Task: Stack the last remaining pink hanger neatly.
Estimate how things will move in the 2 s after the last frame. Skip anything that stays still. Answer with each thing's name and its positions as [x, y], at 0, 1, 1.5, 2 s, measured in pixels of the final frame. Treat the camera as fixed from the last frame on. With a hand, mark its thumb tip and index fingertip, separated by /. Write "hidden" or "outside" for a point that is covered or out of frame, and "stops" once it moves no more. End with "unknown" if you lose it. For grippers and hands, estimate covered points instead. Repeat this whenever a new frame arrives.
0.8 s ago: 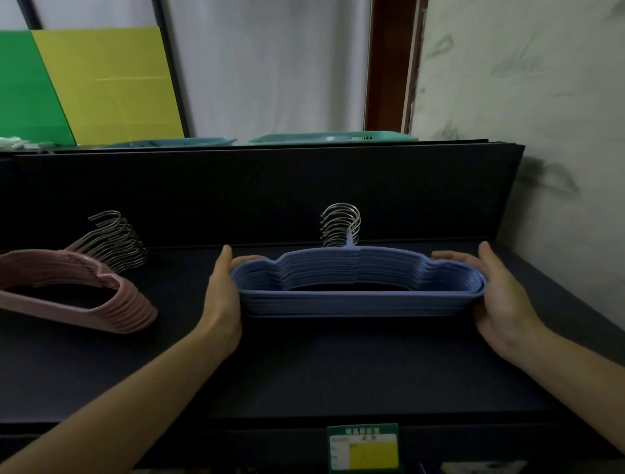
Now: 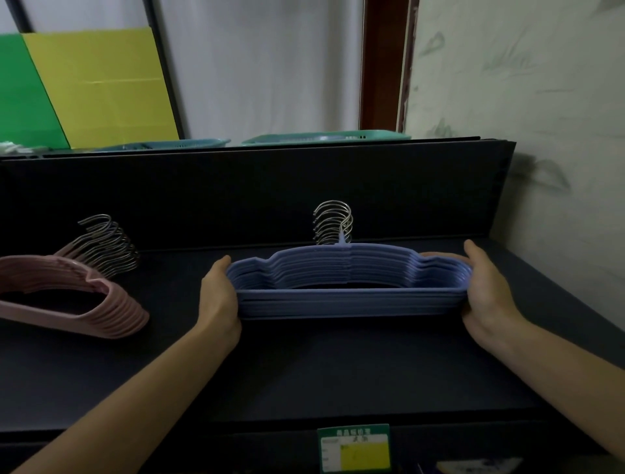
stack of blue hangers: [348, 278] [432, 269] stops
stack of pink hangers: [62, 291] [62, 291] [62, 291] [39, 293]
left hand: [231, 257]/[240, 263] [287, 236]/[304, 233] outside outside
right hand: [463, 240]/[419, 261] [554, 212]/[524, 225] [176, 276]/[151, 273] [136, 273]/[119, 278]

